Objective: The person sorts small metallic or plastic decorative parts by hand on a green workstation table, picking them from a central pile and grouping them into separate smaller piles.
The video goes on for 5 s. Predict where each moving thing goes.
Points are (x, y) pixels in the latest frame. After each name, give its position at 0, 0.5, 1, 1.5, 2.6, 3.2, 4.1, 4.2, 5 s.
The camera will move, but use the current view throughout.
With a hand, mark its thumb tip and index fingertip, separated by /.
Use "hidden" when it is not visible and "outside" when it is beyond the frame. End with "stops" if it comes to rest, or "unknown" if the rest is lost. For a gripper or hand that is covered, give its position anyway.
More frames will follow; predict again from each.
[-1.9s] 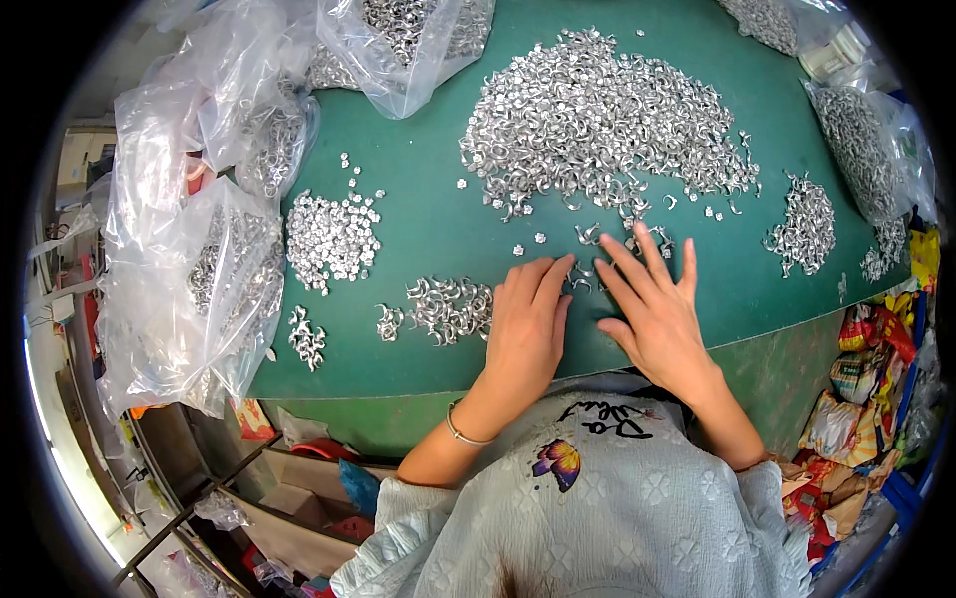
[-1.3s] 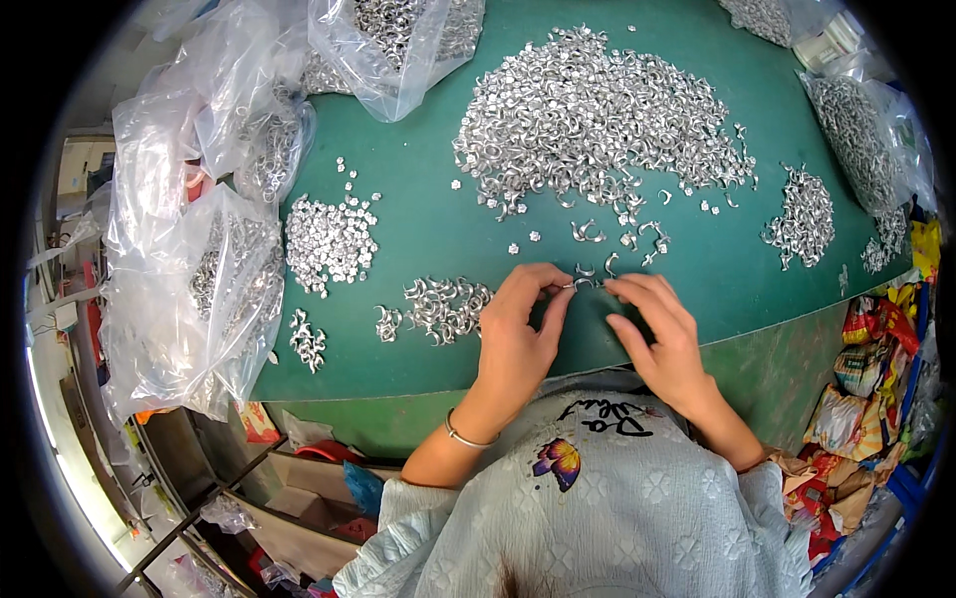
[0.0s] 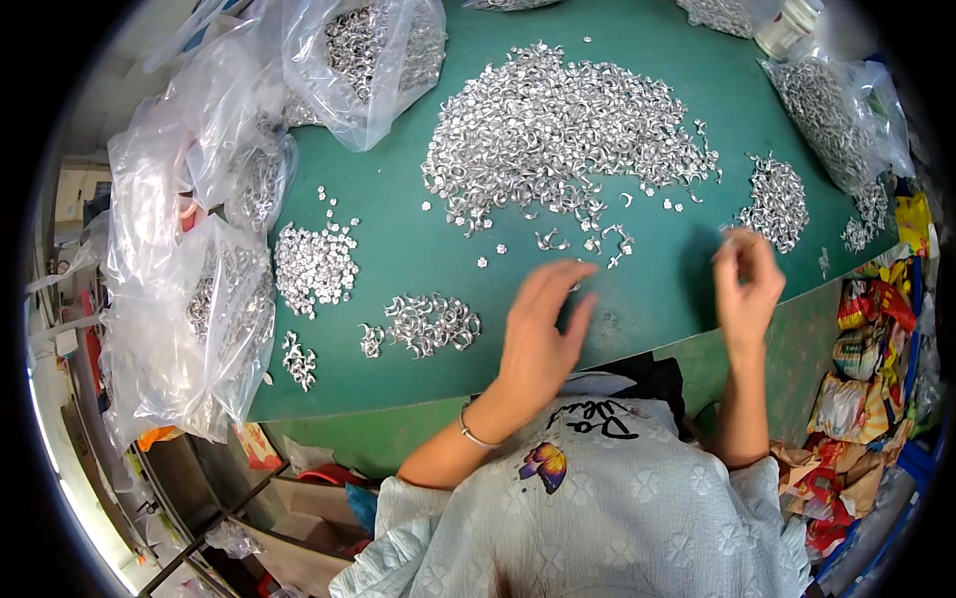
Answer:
bunch of curved silver parts: (575, 286) (562, 259) (567, 293) (556, 289) (542, 305) (532, 307) (492, 314) (491, 316) (472, 322)
left hand: (581, 298)/(582, 260) (569, 290)/(570, 256) (559, 309)/(569, 278) (579, 311)/(577, 283) (507, 329)/(506, 286) (511, 326)/(507, 298) (485, 330)/(480, 311) (493, 338)/(488, 319) (576, 330)/(579, 300)
right hand: (723, 243)/(723, 235) (631, 248)/(630, 221) (618, 268)/(622, 260) (619, 245)/(621, 235) (581, 323)/(576, 300) (561, 332)/(560, 309) (537, 317)/(528, 304) (523, 310)/(506, 297) (766, 232)/(770, 220)

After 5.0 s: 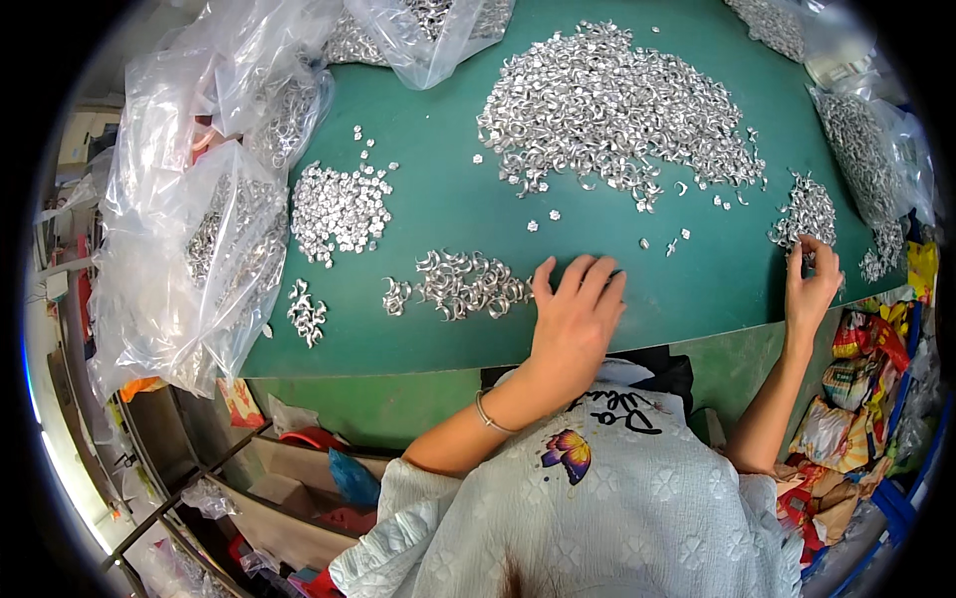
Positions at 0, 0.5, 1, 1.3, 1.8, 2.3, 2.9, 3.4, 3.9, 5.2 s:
bunch of small silver parts: hidden hidden hidden (668, 166) (648, 229) (668, 213) (674, 199) (674, 209) stops
left hand: (611, 312)/(621, 281) (553, 296)/(552, 276) (534, 265)/(528, 228) (545, 227)/(547, 185) (577, 258)/(589, 212) (565, 262)/(572, 225) (562, 264)/(575, 227) (549, 277)/(564, 237) (551, 283)/(561, 225) (579, 271)/(585, 250)
right hand: (794, 246)/(799, 236) (588, 251)/(575, 207) (678, 234)/(680, 219) (649, 190)/(656, 146) (652, 265)/(654, 246) (672, 243)/(673, 221) (616, 257)/(617, 231) (606, 249)/(600, 232) (599, 250)/(599, 231) (773, 232)/(777, 231)

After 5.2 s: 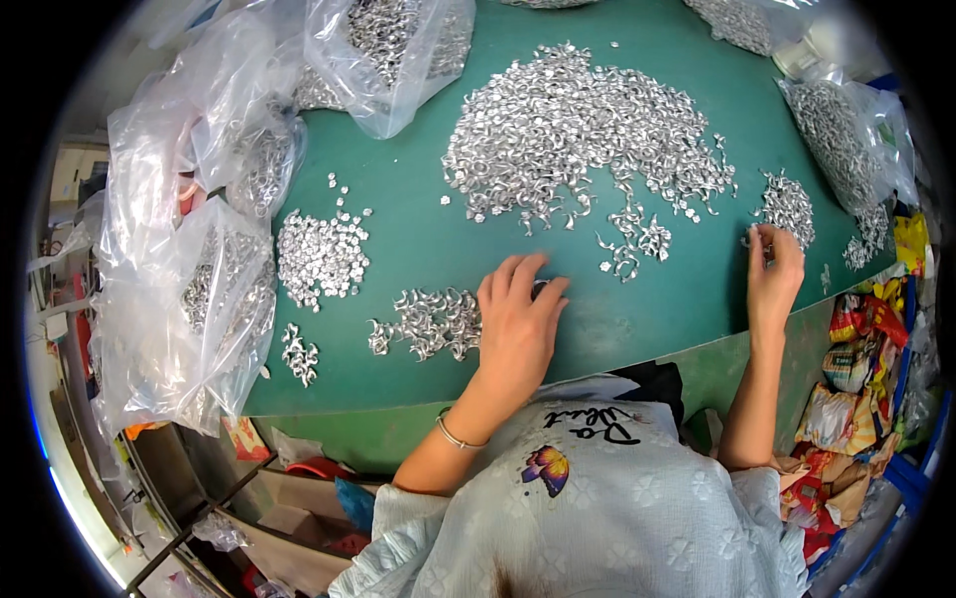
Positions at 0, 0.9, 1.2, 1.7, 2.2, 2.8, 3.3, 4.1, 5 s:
bunch of small silver parts: (635, 242) (633, 253) (620, 246) (612, 268) (630, 267) (606, 276) (589, 278) (543, 266) (539, 265)
left hand: (552, 298)/(556, 278) (571, 299)/(583, 275) (562, 296)/(569, 267) (561, 311)/(567, 275) (544, 309)/(552, 276) (554, 301)/(568, 275) (581, 304)/(595, 270) (543, 300)/(552, 269) (547, 297)/(552, 265)
right hand: (748, 236)/(753, 234) (644, 297)/(643, 270) (609, 282)/(611, 236) (596, 246)/(602, 221) (670, 248)/(673, 242) (624, 294)/(618, 265) (659, 265)/(659, 246) (651, 249)/(651, 238) (700, 278)/(716, 260)

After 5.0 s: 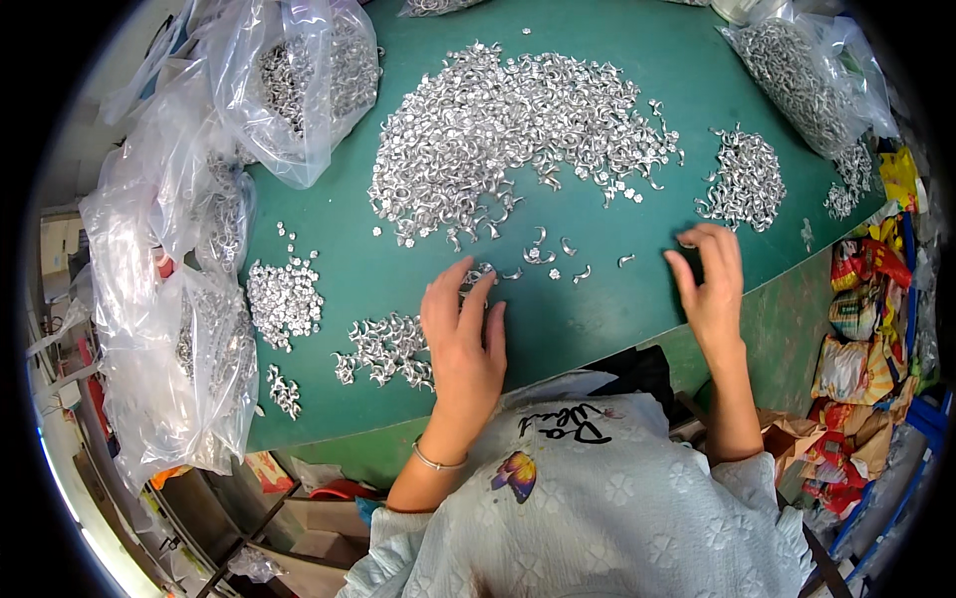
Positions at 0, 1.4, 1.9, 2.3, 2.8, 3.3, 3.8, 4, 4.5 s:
pinch of curved silver parts: hidden hidden hidden hidden (489, 289) (472, 287) (753, 204) (757, 203) hidden
left hand: (494, 307)/(490, 275) (465, 330)/(457, 300) (493, 338)/(492, 310) (481, 347)/(480, 323) (455, 330)/(444, 305) (450, 328)/(438, 304) (449, 325)/(439, 299) (452, 326)/(447, 306) (462, 332)/(454, 318)
right hand: (661, 259)/(675, 237) (567, 282)/(551, 249) (555, 292)/(545, 271) (549, 289)/(539, 269) (492, 295)/(489, 291) (489, 295)/(471, 281) (748, 205)/(751, 184) (749, 198)/(754, 179) (479, 307)/(470, 297)

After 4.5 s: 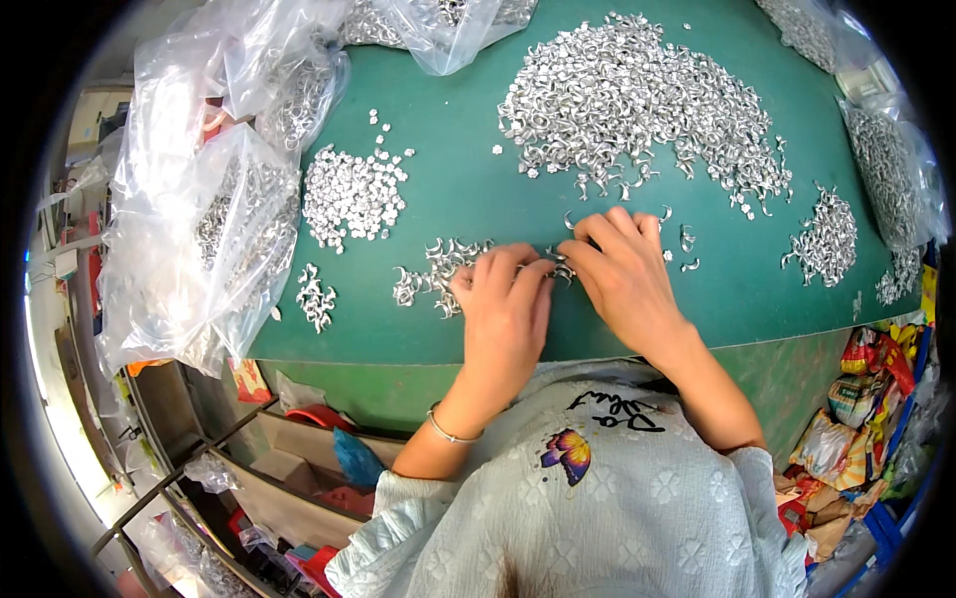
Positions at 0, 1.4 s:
left hand: (550, 284)/(550, 267) (597, 299)/(603, 265)
right hand: (575, 264)/(571, 251) (644, 295)/(646, 273)

